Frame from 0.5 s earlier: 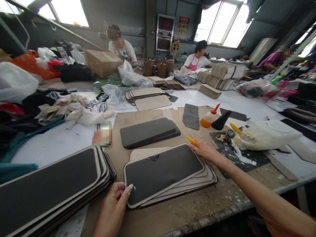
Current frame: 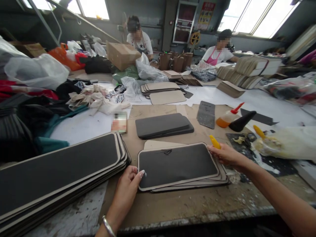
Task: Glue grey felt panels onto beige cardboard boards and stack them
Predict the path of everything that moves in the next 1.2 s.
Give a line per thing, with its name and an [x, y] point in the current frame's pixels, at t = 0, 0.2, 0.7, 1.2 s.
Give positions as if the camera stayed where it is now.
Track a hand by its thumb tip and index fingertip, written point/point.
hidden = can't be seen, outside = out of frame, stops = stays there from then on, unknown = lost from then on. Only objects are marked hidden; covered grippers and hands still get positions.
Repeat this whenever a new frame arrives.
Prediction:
yellow-handled glue brush: [220, 151] [221, 156] [226, 162] [224, 165]
right hand: [204, 145]/[213, 152] [210, 151]/[215, 157] [209, 153]/[217, 163] [210, 165]/[214, 167]

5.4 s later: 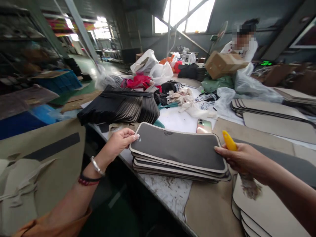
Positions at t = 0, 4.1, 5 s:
beige board with torn grey felt panel: [178, 147] hidden [214, 161]

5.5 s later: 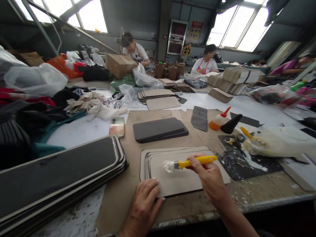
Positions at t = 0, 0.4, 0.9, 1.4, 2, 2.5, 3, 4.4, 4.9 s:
yellow-handled glue brush: [191, 162] [191, 160] [234, 163] [168, 184] [238, 180] [206, 191] [175, 185] [207, 163] [160, 178]
left hand: [158, 196]/[161, 190] [158, 196]/[161, 189] [159, 198]/[160, 190] [150, 198]/[151, 191] [151, 201]/[152, 193] [149, 200]/[152, 192] [148, 198]/[151, 196] stops
right hand: [191, 159]/[190, 159] [189, 155]/[189, 157] [231, 158]/[230, 161] [169, 184]/[164, 184] [238, 177]/[234, 177] [208, 188]/[203, 186] [173, 185]/[168, 183] [205, 163]/[203, 161] [158, 183]/[153, 181]

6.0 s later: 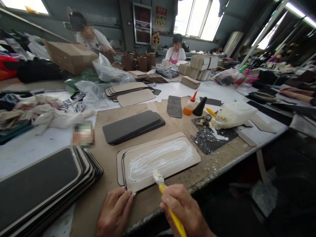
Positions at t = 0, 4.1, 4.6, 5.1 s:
yellow-handled glue brush: [168, 201] [223, 162] [215, 161] [201, 146]
grey felt panel: [131, 125] [165, 175] [163, 174] [162, 166]
right hand: [174, 198]/[167, 195] [208, 148]/[207, 162] [196, 158]/[200, 166] [189, 148]/[192, 152]

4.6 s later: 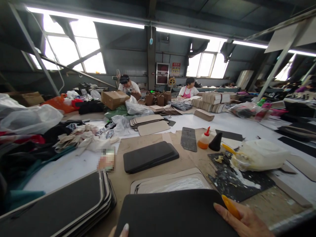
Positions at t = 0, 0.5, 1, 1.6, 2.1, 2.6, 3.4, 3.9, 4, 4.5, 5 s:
yellow-handled glue brush: [236, 213] [220, 190] [211, 182] [211, 183] [209, 182] [218, 185] [227, 207] [227, 208] [226, 207] [222, 201] [225, 205]
beige cardboard board: [173, 184] [173, 184] [173, 184] [173, 184] [173, 184] [177, 205] [168, 209] [168, 210] [168, 208] [172, 206] [167, 208]
grey felt panel: [175, 217] [175, 210] [177, 197] [179, 198] [176, 204] [177, 204] [168, 209] [168, 209] [168, 208] [172, 205] [167, 207]
right hand: [212, 204]/[220, 218] [206, 190]/[210, 197] [203, 182]/[206, 186] [204, 182]/[208, 187] [203, 181]/[205, 185] [213, 186]/[215, 190] [204, 197]/[213, 206] [204, 198]/[213, 206] [203, 197]/[213, 207] [202, 198]/[215, 208] [204, 198]/[213, 206]

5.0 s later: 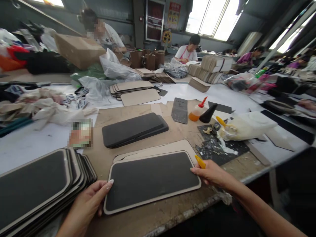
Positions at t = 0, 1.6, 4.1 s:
yellow-handled glue brush: [209, 174] [99, 158] hidden
grey felt panel: [153, 181] outside hidden
right hand: [190, 168]/[198, 175] [53, 159]/[72, 159] unknown

